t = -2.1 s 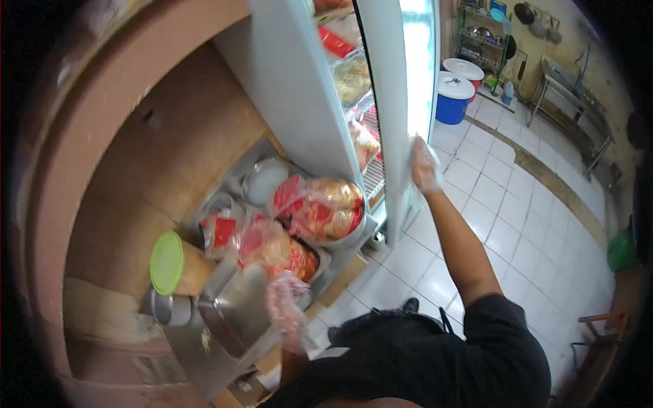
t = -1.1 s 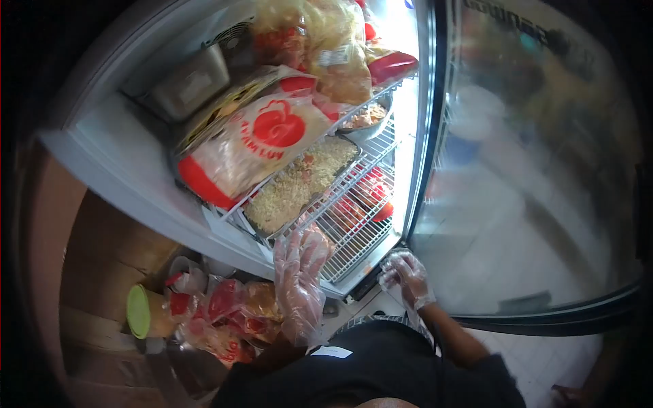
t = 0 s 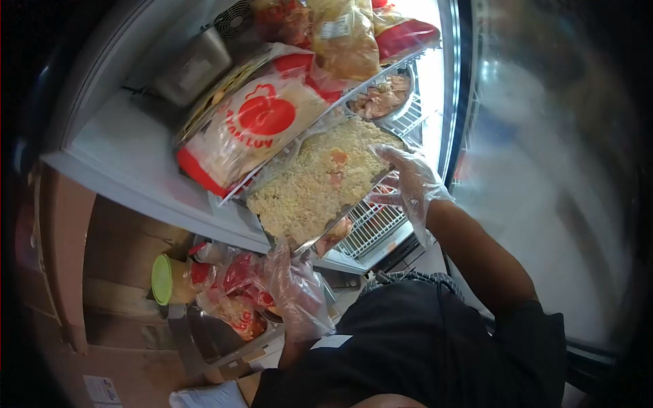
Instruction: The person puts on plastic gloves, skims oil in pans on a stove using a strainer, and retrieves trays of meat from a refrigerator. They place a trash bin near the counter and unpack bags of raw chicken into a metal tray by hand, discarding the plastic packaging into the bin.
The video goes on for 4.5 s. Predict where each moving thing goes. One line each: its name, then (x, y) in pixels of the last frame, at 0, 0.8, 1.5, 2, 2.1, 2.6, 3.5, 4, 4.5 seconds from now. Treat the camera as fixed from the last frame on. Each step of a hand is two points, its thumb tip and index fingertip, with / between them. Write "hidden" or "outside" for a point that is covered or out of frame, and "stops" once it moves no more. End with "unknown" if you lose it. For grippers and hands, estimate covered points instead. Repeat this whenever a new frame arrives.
tray of breaded meat: (321, 178) (315, 191) (353, 256) (393, 395) (382, 401) (332, 407) (335, 378) (325, 378) (339, 374)
left hand: (289, 252)/(277, 243) (250, 241)/(277, 212) (269, 289)/(301, 255) (327, 403)/(351, 381) outside/(347, 392) outside (336, 407)/(341, 394) (338, 398)/(344, 392) (342, 405)/(348, 394)
right hand: (380, 150)/(379, 158) (382, 176)/(371, 166) (450, 326)/(456, 283) outside outside (428, 404)/(425, 401) (369, 342)/(364, 329) (373, 347)/(367, 333) (598, 305)/(595, 307)

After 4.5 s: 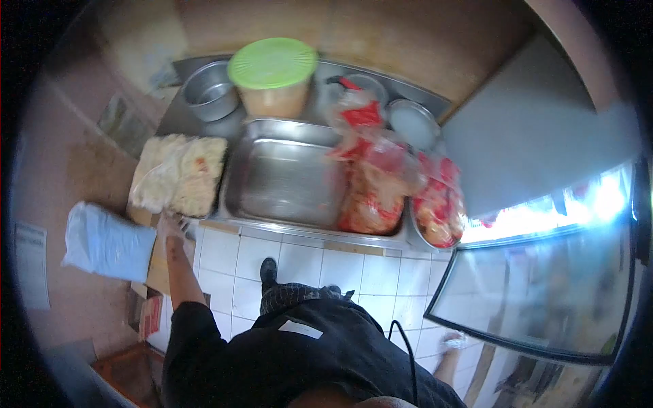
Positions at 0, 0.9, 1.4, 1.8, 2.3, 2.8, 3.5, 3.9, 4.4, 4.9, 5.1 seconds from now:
glass refrigerator door: (536, 291) (543, 257) (566, 201) stops
open chicken bag with red Saga lettering: (375, 194) (375, 194) (360, 200) (368, 196) (370, 187) (369, 186) (372, 188) (370, 189) (375, 189) (375, 165) (379, 174)
raw chicken piece: hidden hidden hidden hidden hidden hidden hidden hidden hidden (329, 163) (299, 165)
left hand: (163, 207)/(174, 208) (420, 190)/(420, 148) (388, 172)/(384, 166) (391, 157)/(387, 152) (368, 169)/(371, 151) (373, 150)/(370, 150) (389, 159)/(391, 156) (377, 154)/(370, 148) (354, 154)/(341, 144) (342, 161)/(339, 148) (299, 164)/(301, 157)
right hand: (463, 334)/(459, 334) (524, 290)/(528, 277) (391, 198)/(394, 187) (379, 211)/(380, 198) (366, 197)/(364, 175) (367, 192)/(373, 185) (364, 200)/(366, 196) (380, 186)/(379, 182) (382, 169)/(382, 164) (340, 158)/(339, 163) (303, 174)/(307, 167)

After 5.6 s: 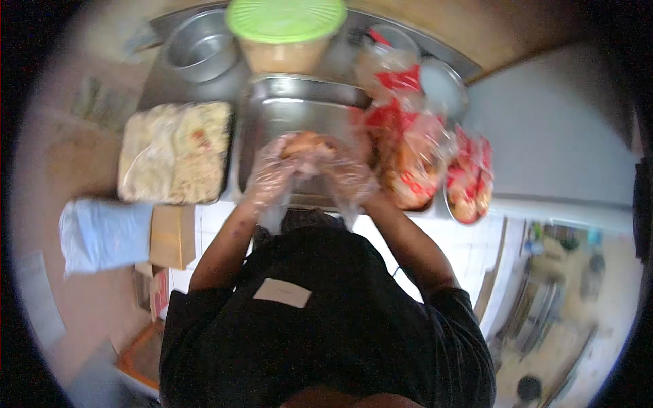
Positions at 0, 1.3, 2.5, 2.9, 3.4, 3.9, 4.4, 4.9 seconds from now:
glass refrigerator door: (561, 216) (561, 216) (561, 216) (561, 216) (546, 220) (528, 286) (498, 262) (498, 262)
open chicken bag with red Saga lettering: (416, 161) (416, 161) (415, 171) (406, 183) (428, 193) (446, 279) (451, 252) (489, 226)
raw chicken piece: (307, 147) (331, 186) hidden hidden hidden hidden hidden hidden
left hand: (306, 154)/(305, 140) (341, 170)/(343, 170) (424, 152)/(411, 144) (399, 165)/(394, 143) (449, 210)/(437, 185) (457, 277)/(461, 269) (452, 257)/(454, 250) (493, 232)/(494, 225)
right hand: (313, 162)/(319, 142) (326, 179)/(325, 165) (430, 187)/(428, 178) (532, 238)/(533, 234) (543, 230)/(543, 228) (521, 320)/(524, 313) (482, 302)/(479, 296) (466, 245)/(466, 242)

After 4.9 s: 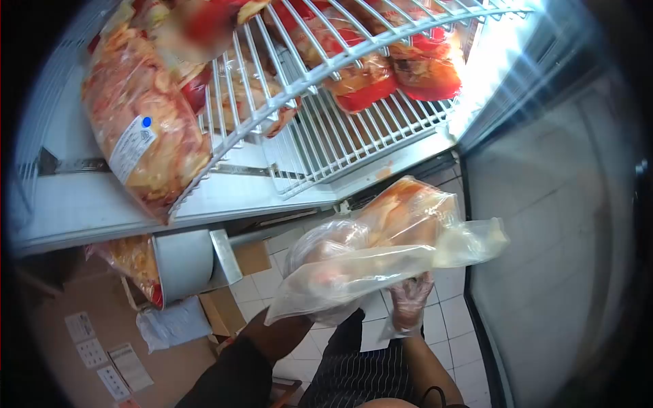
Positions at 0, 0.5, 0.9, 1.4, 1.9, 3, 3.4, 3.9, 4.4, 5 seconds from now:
open chicken bag with red Saga lettering: (398, 233) (442, 190) (477, 102) (422, 27) (436, 68) stops
clear chicken bag with white label: (250, 97) (250, 97) (250, 97) (250, 97) (250, 97) (249, 192) (273, 212) (307, 204) (301, 193) (279, 180)
left hand: (370, 267)/(361, 244) (448, 242)/(455, 209) (476, 132)/(469, 85) (424, 81)/(405, 48) (307, 224)/(301, 191) (292, 326)/(301, 314) (256, 298)/(280, 273) (309, 271)/(295, 245) (306, 250)/(291, 222) (281, 241)/(270, 218)
right hand: (399, 284)/(422, 266) (396, 244)/(433, 214) (443, 119)/(512, 112) (417, 68)/(458, 43) (288, 116)/(290, 92) (230, 163)/(243, 152) (271, 221)/(281, 191) (308, 188)/(312, 170) (304, 164)/(306, 147) (275, 178)/(283, 156)

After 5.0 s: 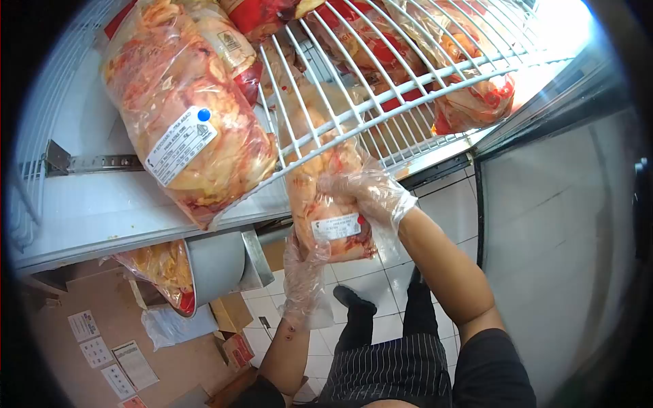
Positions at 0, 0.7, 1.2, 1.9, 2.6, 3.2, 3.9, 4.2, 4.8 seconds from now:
clear chicken bag with white label: (326, 184) (327, 225) (121, 400) (116, 262) (112, 246) (94, 278) (104, 258) (93, 269) (100, 265)
left hand: (324, 245)/(310, 220) (306, 295)/(305, 268) (133, 401)/(118, 357) (98, 239)/(106, 235) (107, 233)/(98, 231) (93, 261)/(94, 254) (101, 234)/(103, 223) (86, 246)/(92, 234) (99, 241)/(99, 231)
right hand: (325, 182)/(328, 159) (344, 217)/(349, 182) (170, 402)/(163, 364) (144, 348)/(152, 333) (249, 304)/(255, 304) unknown

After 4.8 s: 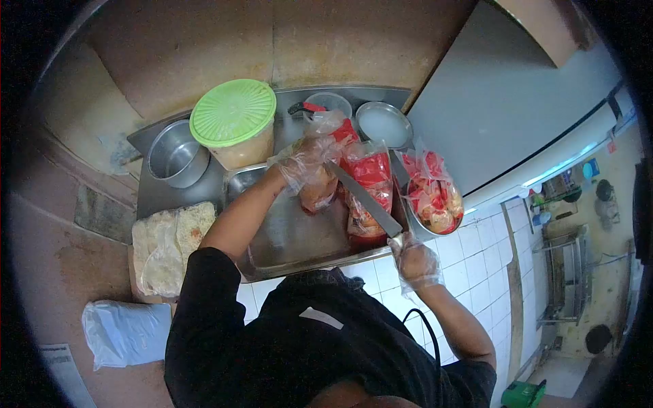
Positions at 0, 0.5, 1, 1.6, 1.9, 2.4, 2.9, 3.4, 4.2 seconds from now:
clear chicken bag with white label: (319, 178) (319, 194) (330, 207) (320, 202) (315, 194) (310, 193) (311, 192) (315, 203) hidden
long knife with white handle: (369, 204) hidden hidden (381, 232) hidden hidden hidden hidden hidden
left hand: (335, 154)/(340, 145) (318, 181)/(327, 172) (330, 180)/(337, 172) (320, 166)/(330, 150) (308, 161)/(317, 141) (306, 149)/(324, 148) (321, 158)/(323, 158) (309, 146)/(308, 152) (482, 274)/(488, 263)
right hand: (393, 242)/(407, 243) (339, 207)/(341, 198) (353, 225)/(356, 221) (422, 264)/(417, 266) unknown

